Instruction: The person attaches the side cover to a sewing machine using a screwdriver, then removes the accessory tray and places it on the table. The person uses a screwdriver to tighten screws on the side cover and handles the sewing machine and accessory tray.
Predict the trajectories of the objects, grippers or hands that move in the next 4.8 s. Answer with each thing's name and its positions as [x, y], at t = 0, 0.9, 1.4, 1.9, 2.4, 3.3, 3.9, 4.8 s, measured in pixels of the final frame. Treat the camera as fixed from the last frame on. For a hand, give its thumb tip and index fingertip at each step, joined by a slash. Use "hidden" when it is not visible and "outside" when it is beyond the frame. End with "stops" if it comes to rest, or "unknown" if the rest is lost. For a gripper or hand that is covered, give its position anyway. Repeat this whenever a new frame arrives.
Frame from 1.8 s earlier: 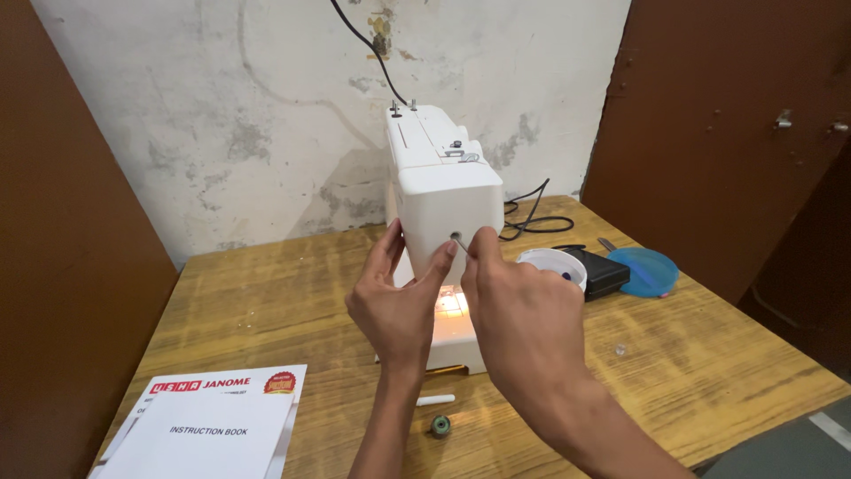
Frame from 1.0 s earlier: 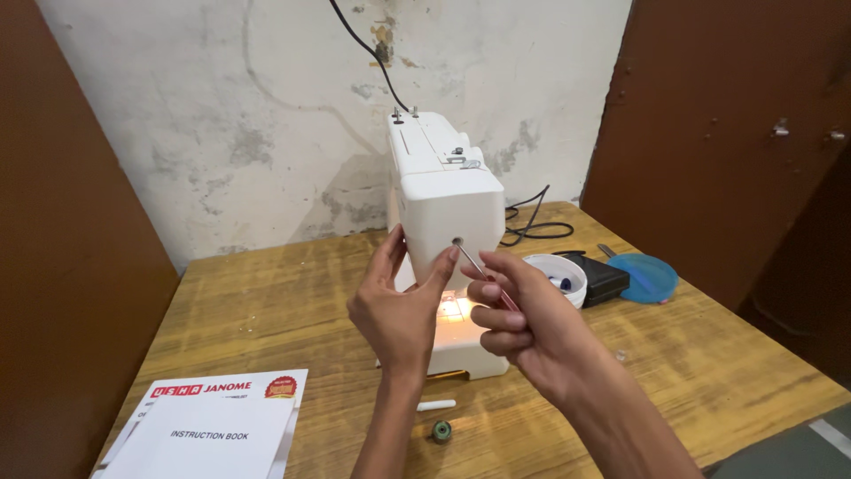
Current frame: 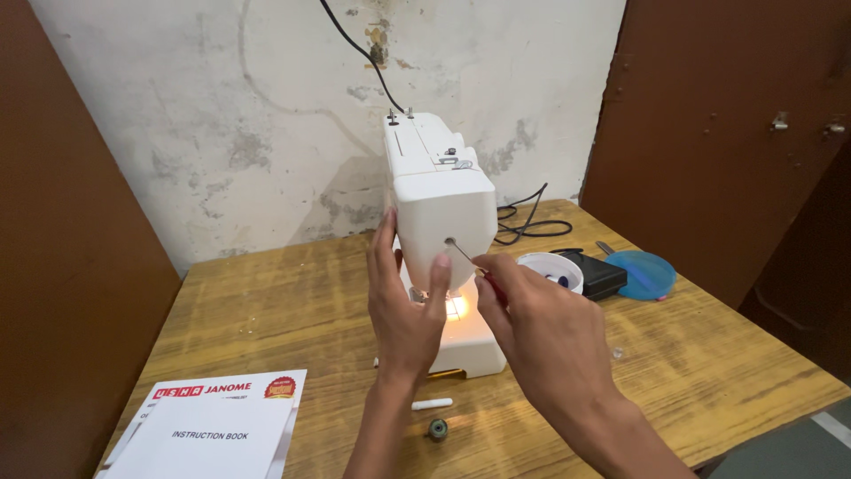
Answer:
red-handled screwdriver: [487, 277] [473, 263] [479, 262] [483, 265] [482, 265] [500, 260] [475, 257] [493, 290]
left hand: [442, 256]/[389, 210] [420, 246]/[419, 241] [432, 247]/[418, 244] [447, 249]/[408, 230] [441, 241]/[404, 220] [438, 231]/[402, 220] [436, 222]/[408, 216] [447, 224]/[405, 208]
right hand: [479, 287]/[484, 266] [480, 285]/[482, 265] [489, 287]/[491, 268] [492, 289]/[493, 267] [493, 292]/[494, 266] [519, 296]/[502, 259] [478, 270]/[486, 269] [509, 286]/[490, 305]

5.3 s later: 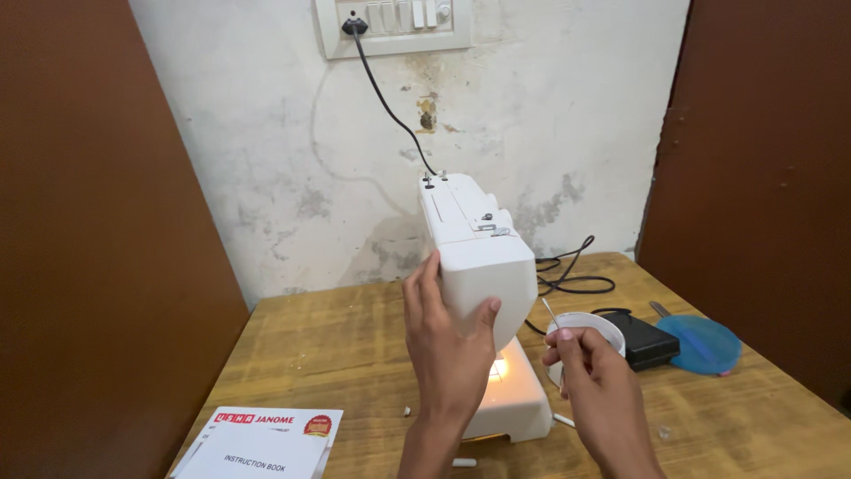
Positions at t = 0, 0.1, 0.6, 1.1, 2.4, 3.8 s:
red-handled screwdriver: [558, 327] [561, 325] [570, 332] [548, 326] [547, 318] [535, 327]
left hand: [495, 302]/[436, 250] [494, 302]/[438, 250] [489, 304]/[430, 269] [492, 303]/[436, 253] [463, 285]/[438, 236] [461, 316]/[437, 263]
right hand: [561, 331]/[550, 345] [560, 331]/[550, 339] [524, 320]/[546, 289] [499, 320]/[537, 267] [492, 313]/[536, 262] [502, 309]/[511, 311]

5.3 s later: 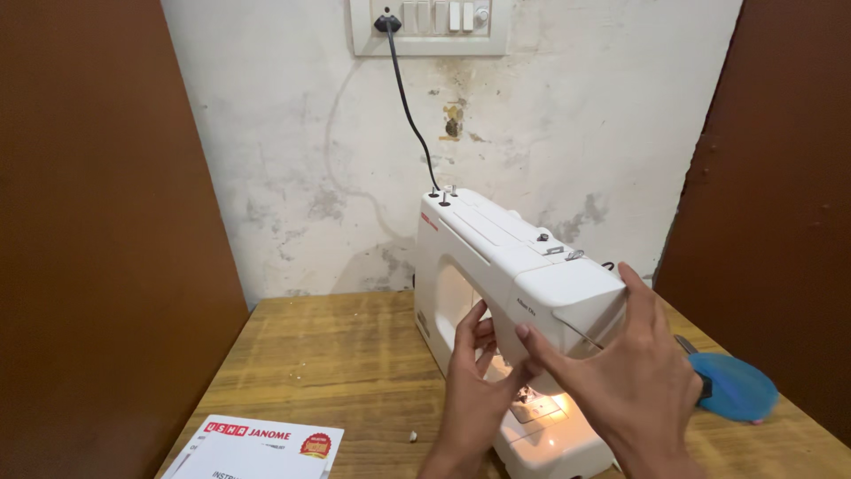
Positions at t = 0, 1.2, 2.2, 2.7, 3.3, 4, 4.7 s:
red-handled screwdriver: [593, 343] [584, 352] [660, 379] [620, 383] [607, 371] [603, 366] [576, 354]
left hand: [537, 353]/[486, 302] [539, 349]/[492, 303] [568, 366]/[479, 290] [569, 367]/[480, 292] [558, 327]/[469, 281] [549, 322]/[472, 278] [549, 327]/[476, 280]
right hand: [524, 335]/[633, 272] [526, 337]/[639, 271] [636, 376]/[658, 370] [631, 406]/[621, 373] [616, 408]/[608, 360] [631, 407]/[597, 344] [585, 352]/[577, 352]

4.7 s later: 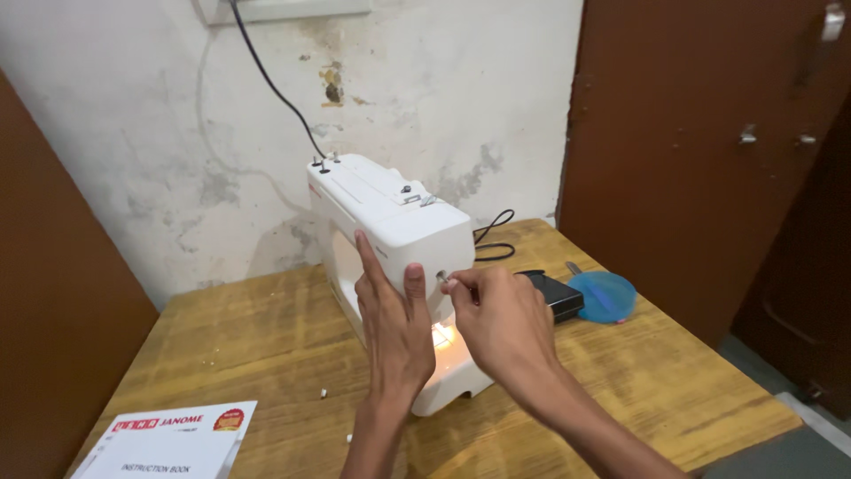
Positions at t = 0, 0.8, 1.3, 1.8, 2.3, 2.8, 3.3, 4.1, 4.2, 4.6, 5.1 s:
white sewing machine: [394, 261] [399, 257] [402, 271] [365, 285] [332, 299] [319, 290] [324, 288] [326, 286] [330, 283] [342, 282] [352, 285]
red-handled screwdriver: [449, 286] [487, 260] [482, 318] [427, 333] [345, 358] [380, 364] [440, 210] [424, 230] [430, 227] [458, 246] [465, 258]
left hand: [414, 265]/[356, 235] [443, 284]/[361, 256] [415, 298]/[353, 259] [339, 319]/[319, 277] [249, 328]/[238, 307] [306, 334]/[195, 318] [311, 306]/[191, 299] [292, 304]/[195, 288] [289, 302]/[198, 284] [281, 303]/[211, 276] [273, 306]/[207, 275]
right hand: [454, 282]/[454, 284] [488, 262]/[477, 287] [478, 275]/[463, 303] [419, 308]/[410, 336] [336, 338]/[330, 368] [370, 316]/[362, 345] [424, 216]/[425, 203] [418, 222]/[411, 242] [423, 222]/[418, 245] [440, 237]/[442, 250] [440, 254]/[450, 257]

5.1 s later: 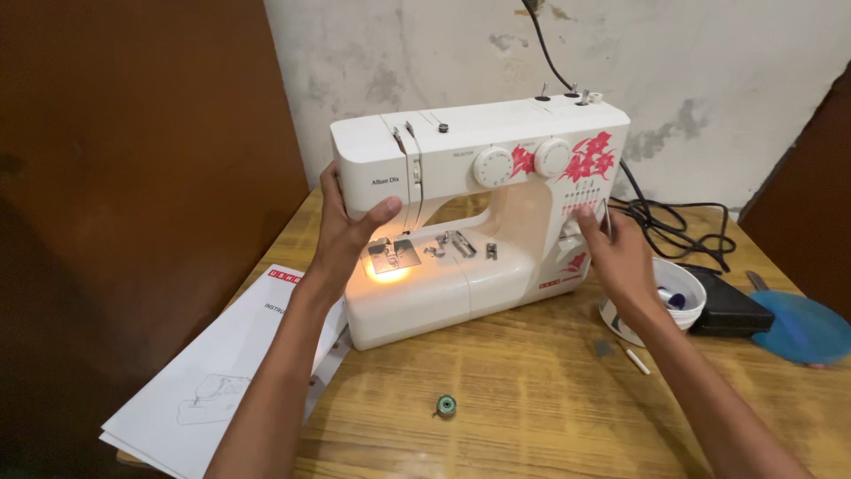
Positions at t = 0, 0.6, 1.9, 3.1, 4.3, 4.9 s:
white sewing machine: [475, 210] [478, 204] [477, 193] [463, 199] [482, 199] [480, 198]
red-handled screwdriver: [609, 224] [537, 292] [511, 301] [572, 267] [583, 272] [575, 274]
white accessory tray: [410, 303] [410, 303] [410, 303] [410, 303] [410, 303] [386, 289]
left hand: [398, 201]/[350, 157] [365, 277]/[326, 265] [360, 277]/[359, 293] [388, 305]/[358, 274] [369, 275]/[349, 263] [343, 259]/[344, 261]
right hand: [581, 209]/[589, 218] [509, 285]/[527, 261] [489, 318]/[504, 254] [539, 267]/[600, 238] [539, 279]/[603, 258] [537, 278]/[603, 255]

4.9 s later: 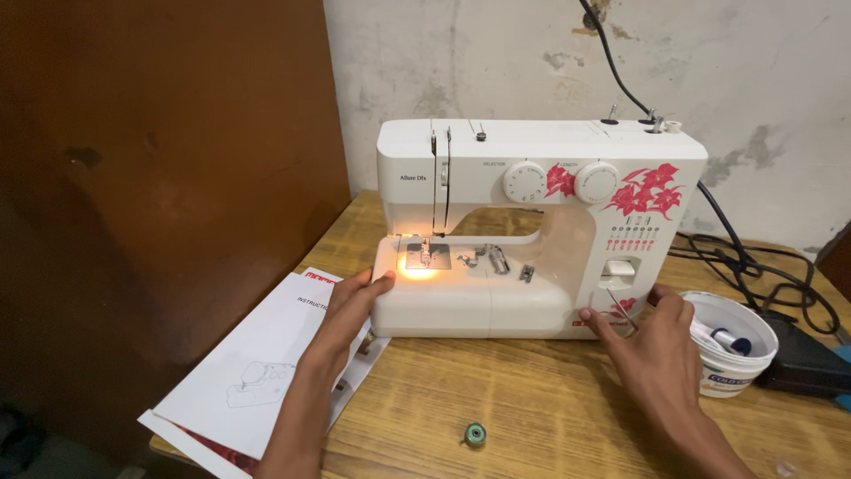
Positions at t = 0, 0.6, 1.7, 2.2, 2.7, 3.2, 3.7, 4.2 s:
red-handled screwdriver: [626, 314] [626, 312] [570, 320] [548, 332] [546, 337] [530, 338] [534, 341] [532, 347]
white accessory tray: [431, 307] [381, 313] [322, 336] [306, 339] stops
small white screw cap: hidden hidden hidden hidden hidden [362, 225] [360, 175] [357, 168]
left hand: [389, 274]/[389, 276] [338, 284]/[347, 285] [271, 299]/[266, 304] [432, 331]/[435, 311] [458, 332]/[462, 330] [363, 227]/[359, 224] [355, 176]/[353, 175] [352, 172]/[352, 168]
right hand: [585, 314]/[659, 297] [588, 314]/[663, 296] [562, 323]/[578, 314] [551, 343]/[559, 336] [546, 347]/[555, 335] [531, 348]/[537, 334] [530, 343]/[539, 336] [530, 346]/[542, 343]

